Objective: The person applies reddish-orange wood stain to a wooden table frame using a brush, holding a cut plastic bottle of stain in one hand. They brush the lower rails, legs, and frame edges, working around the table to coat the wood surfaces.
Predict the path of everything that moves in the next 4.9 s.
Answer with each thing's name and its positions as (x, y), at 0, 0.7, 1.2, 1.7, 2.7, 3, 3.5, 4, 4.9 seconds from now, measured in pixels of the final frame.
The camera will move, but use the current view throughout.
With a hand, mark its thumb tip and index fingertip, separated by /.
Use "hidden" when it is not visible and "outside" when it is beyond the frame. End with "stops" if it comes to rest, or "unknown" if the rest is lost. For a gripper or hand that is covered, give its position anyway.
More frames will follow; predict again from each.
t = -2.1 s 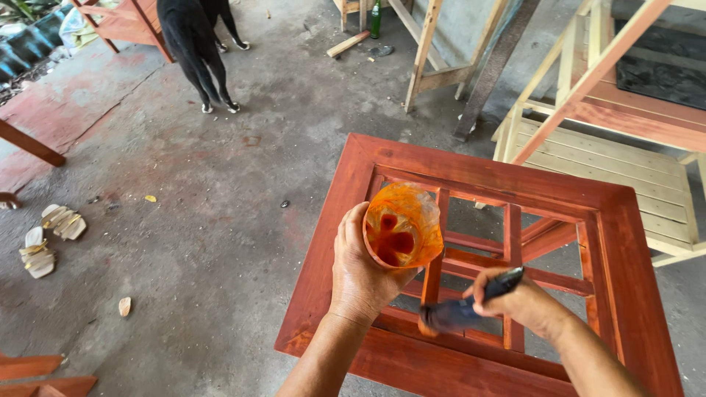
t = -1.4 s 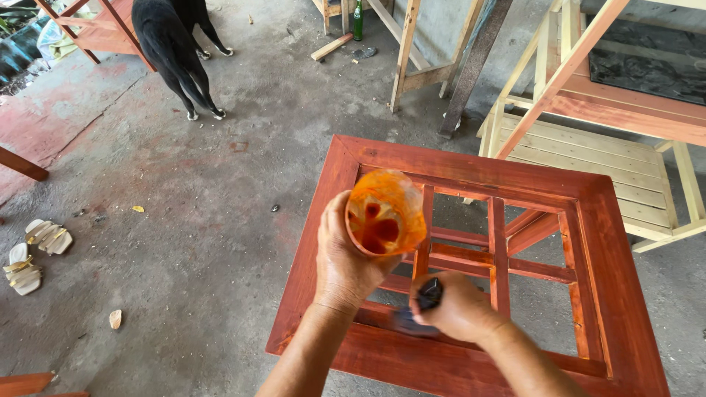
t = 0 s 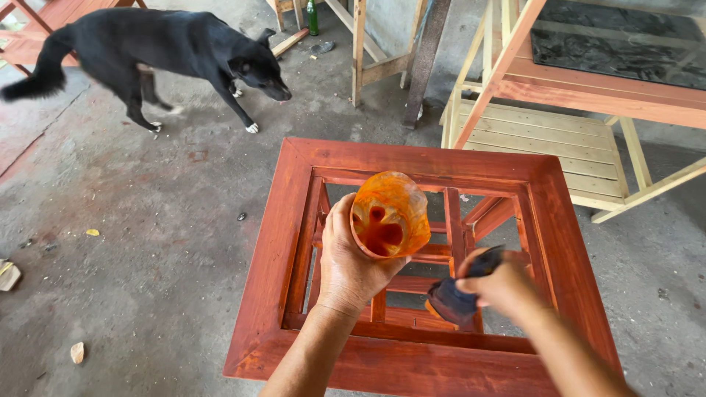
cut plastic bottle of stain: (389, 216) (377, 207) (370, 205) (363, 205) (361, 217) (373, 215) (394, 216) (410, 219) (452, 220)
black-handled paintbrush: (463, 287) (450, 281) (439, 283) (414, 281) (434, 270) (433, 286) (404, 297) (448, 265) (498, 264)
left hand: (409, 253)/(357, 194) (398, 246)/(339, 189) (392, 245)/(331, 188) (387, 243)/(327, 188) (382, 254)/(323, 198) (394, 253)/(334, 197) (414, 250)/(356, 194) (427, 257)/(374, 196) (471, 262)/(419, 196)
right hand: (460, 287)/(464, 277) (441, 269)/(446, 267) (430, 272)/(431, 268) (408, 265)/(415, 263) (431, 268)/(428, 275) (423, 297)/(415, 299) (418, 299)/(411, 294) (450, 279)/(448, 273) (502, 276)/(503, 274)

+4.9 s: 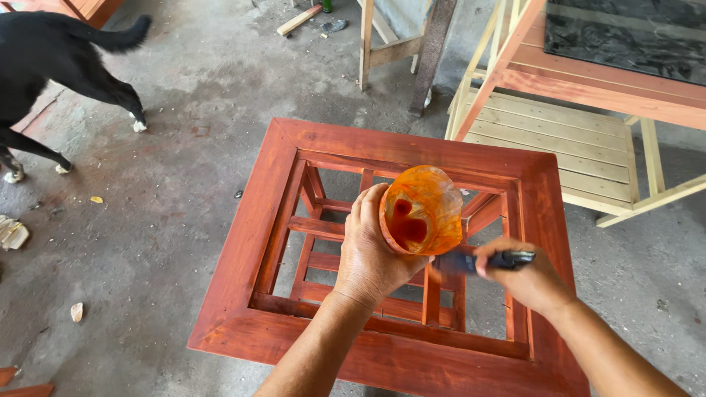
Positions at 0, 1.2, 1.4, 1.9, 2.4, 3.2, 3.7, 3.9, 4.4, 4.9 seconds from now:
cut plastic bottle of stain: (420, 212) (452, 218) (457, 221) (448, 221) (451, 219) (444, 219) (450, 211) (477, 204) (498, 173) (497, 168)
black-handled paintbrush: (477, 261) (487, 280) (477, 301) (506, 308) (472, 271) (482, 259) (521, 229) (531, 226) (533, 213) (537, 227)
left hand: (437, 257)/(388, 184) (469, 263)/(422, 189) (473, 268)/(426, 191) (463, 265)/(418, 190) (465, 267)/(416, 187) (467, 263)/(408, 188) (482, 253)/(414, 180) (504, 250)/(437, 172) (522, 223)/(457, 140) (515, 214)/(458, 134)
right hand: (479, 273)/(479, 272) (486, 284)/(491, 279) (476, 307)/(478, 298) (499, 308)/(490, 299) (483, 282)/(477, 283) (491, 272)/(483, 267) (526, 239)/(517, 229) (535, 237)/(529, 225) (529, 221)/(532, 213) (539, 232)/(539, 223)

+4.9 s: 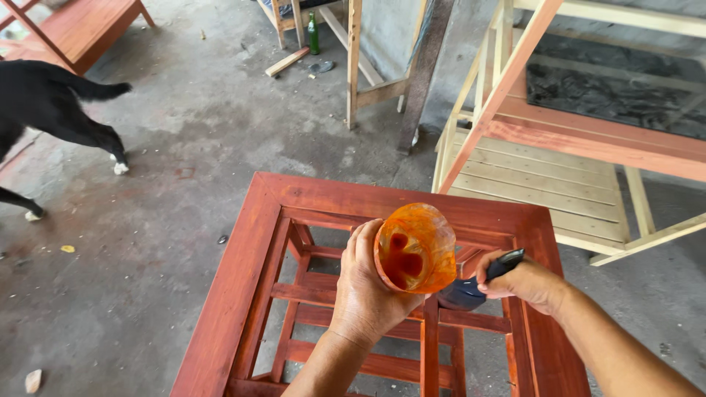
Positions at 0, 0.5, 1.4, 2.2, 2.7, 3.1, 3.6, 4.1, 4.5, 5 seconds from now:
cut plastic bottle of stain: (415, 249) (389, 231) (398, 216) (400, 213) (410, 211) (420, 208) (415, 204) (393, 205) (406, 206) (401, 200)
black-handled paintbrush: (478, 283) (459, 257) (488, 250) (468, 265) (477, 257) (470, 266) (460, 271) (461, 280) (468, 265) (457, 273)
left hand: (432, 290)/(381, 219) (405, 270)/(366, 202) (409, 255)/(375, 187) (418, 250)/(370, 188) (426, 248)/(378, 185) (438, 245)/(388, 183) (432, 238)/(383, 177) (412, 240)/(365, 180) (423, 242)/(376, 179) (421, 236)/(369, 174)
right hand: (479, 288)/(479, 279) (458, 269)/(458, 265) (477, 262)/(480, 256) (470, 284)/(468, 289) (457, 268)/(454, 273) (457, 278)/(450, 274) (445, 284)/(443, 282) (450, 294)/(453, 287) (464, 280)/(458, 275) (449, 292)/(450, 279)

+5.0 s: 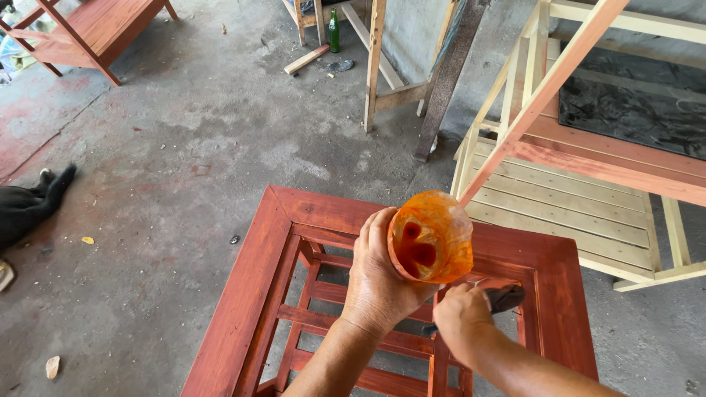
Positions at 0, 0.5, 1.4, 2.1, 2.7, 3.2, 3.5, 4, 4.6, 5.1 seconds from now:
cut plastic bottle of stain: (430, 237) (427, 250) (437, 246) (425, 253) (437, 253) (408, 254) (403, 250) (399, 246) (359, 237) (359, 236)
black-handled paintbrush: (482, 307) (493, 307) (488, 298) (473, 262) (487, 292) (485, 312) (468, 269) (446, 303) (398, 331) (390, 318)
left hand: (450, 280)/(396, 207) (445, 291)/(396, 218) (451, 289)/(408, 215) (442, 295)/(394, 222) (447, 298)/(402, 221) (426, 298)/(377, 227) (421, 292)/(368, 222) (415, 289)/(369, 220) (376, 277)/(324, 214) (375, 278)/(324, 216)
right hand: (472, 326)/(473, 312) (479, 327)/(479, 317) (473, 320)/(471, 316) (479, 274)/(475, 275) (479, 291)/(479, 282) (476, 307)/(474, 303) (455, 272)/(454, 266) (443, 304)/(443, 293) (415, 327)/(411, 332) (395, 319)/(391, 320)

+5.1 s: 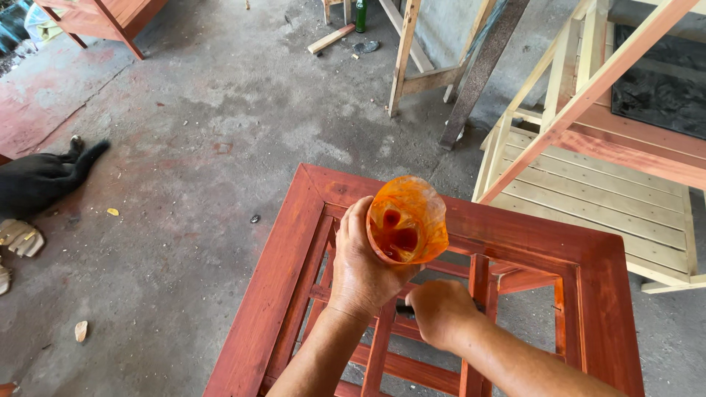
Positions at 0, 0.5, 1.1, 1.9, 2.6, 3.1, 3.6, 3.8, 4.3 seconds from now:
cut plastic bottle of stain: (407, 221) (393, 226) (393, 223) (411, 223) (417, 226) (427, 223) (421, 217) (410, 215) (410, 211)
black-handled paintbrush: (425, 307) (448, 292) (440, 292) (476, 296) (467, 295) (468, 293) (442, 280) (453, 278) (448, 269)
left hand: (421, 264)/(371, 197) (407, 268)/(358, 202) (407, 266)/(358, 197) (423, 267)/(379, 194) (426, 271)/(390, 196) (433, 272)/(396, 194) (429, 264)/(390, 188) (422, 260)/(380, 187) (421, 252)/(377, 181)
right hand: (431, 307)/(426, 308) (434, 283)/(433, 277) (438, 301)/(439, 297) (474, 289)/(483, 286) (472, 294)/(477, 295) (455, 296)/(460, 289) (436, 290)/(434, 285) (436, 279)/(439, 274) (433, 270)/(440, 269)

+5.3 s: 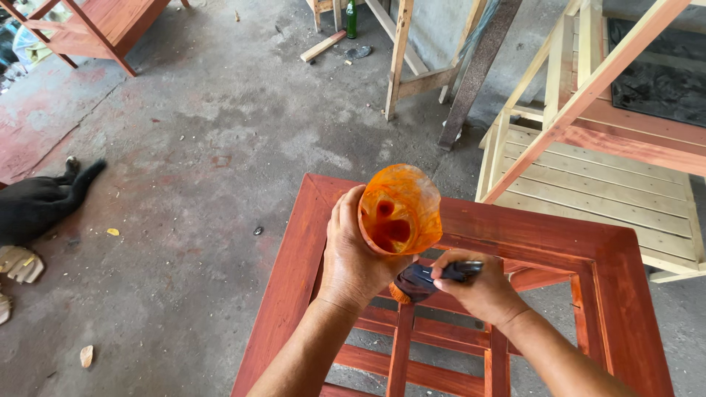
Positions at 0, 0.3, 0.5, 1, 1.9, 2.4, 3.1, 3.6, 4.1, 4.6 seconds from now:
cut plastic bottle of stain: (399, 211) (385, 208) (371, 212) (336, 206) (337, 208) (333, 206) (348, 210) (336, 211) (324, 205) (315, 208)
black-handled paintbrush: (432, 277) (437, 260) (407, 300) (367, 279) (403, 269) (396, 276) (389, 273) (399, 258) (389, 264) (390, 256)
left hand: (414, 256)/(363, 186) (404, 251)/(348, 186) (389, 253)/(333, 188) (358, 251)/(294, 186) (358, 250)/(295, 186) (352, 248)/(292, 185) (368, 248)/(311, 188) (355, 249)/(297, 189) (347, 246)/(283, 186) (339, 246)/(276, 190)
right hand: (435, 282)/(436, 277) (420, 272)/(418, 271) (409, 299)/(409, 293) (365, 290)/(366, 286) (400, 265)/(406, 262) (400, 271)/(406, 267) (372, 284)/(376, 278) (378, 265)/(383, 261) (383, 260)/(388, 256) (376, 251)/(380, 251)

